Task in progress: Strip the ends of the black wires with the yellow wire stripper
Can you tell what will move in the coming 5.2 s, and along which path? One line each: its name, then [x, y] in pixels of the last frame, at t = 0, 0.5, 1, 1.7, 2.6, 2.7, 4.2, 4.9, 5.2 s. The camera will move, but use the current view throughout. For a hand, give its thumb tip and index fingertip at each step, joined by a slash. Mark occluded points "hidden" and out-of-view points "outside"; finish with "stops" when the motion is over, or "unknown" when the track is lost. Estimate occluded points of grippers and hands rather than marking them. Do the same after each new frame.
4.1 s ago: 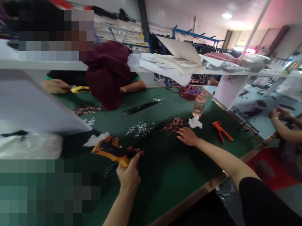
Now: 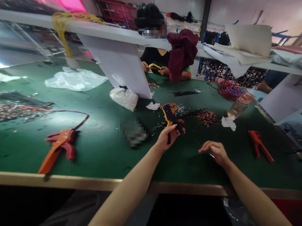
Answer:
yellow and navy wire stripper: [170, 117] [175, 120] [175, 120] [183, 123] [192, 132] [184, 123] [184, 124] [184, 123] [188, 127]
thin black wire: [205, 149] [216, 144] [217, 146] [209, 141] [206, 137] [208, 133] stops
left hand: [176, 124]/[179, 120] [182, 128]/[184, 124] [181, 130]/[185, 124] [188, 138]/[193, 131] [192, 149]/[200, 143] [188, 138]/[193, 132] [187, 138]/[193, 132] [184, 138]/[193, 132] [188, 141]/[196, 136]
right hand: [210, 147]/[205, 152] [222, 135]/[219, 144] [225, 134]/[224, 146] [217, 136]/[211, 142] [206, 136]/[200, 136] [211, 132]/[205, 132] [207, 134]/[203, 135] [208, 133]/[204, 135] [207, 135]/[205, 135]

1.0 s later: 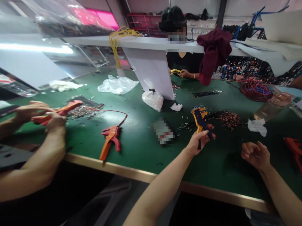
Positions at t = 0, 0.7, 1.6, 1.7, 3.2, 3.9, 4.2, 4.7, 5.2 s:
yellow and navy wire stripper: [201, 121] [209, 125] [220, 135] [211, 125] [209, 126] [210, 125] [214, 129] [216, 131] [218, 133]
thin black wire: [246, 151] [236, 146] [232, 140] [235, 137] [234, 139] [237, 138] [236, 139] [236, 143] [242, 137]
left hand: [208, 132]/[211, 126] [216, 141]/[219, 134] [222, 154]/[228, 147] [216, 141]/[219, 135] [215, 141]/[218, 135] [212, 140]/[219, 134] [216, 144]/[223, 139] [219, 146]/[224, 141] [221, 150]/[224, 145]
right hand: [257, 139]/[254, 152] [245, 141]/[238, 147] [232, 139]/[225, 139] [239, 136]/[231, 136] [234, 138]/[228, 139] [236, 137]/[230, 138] [235, 138]/[231, 138] [230, 142]/[227, 144] [239, 136]/[237, 138]

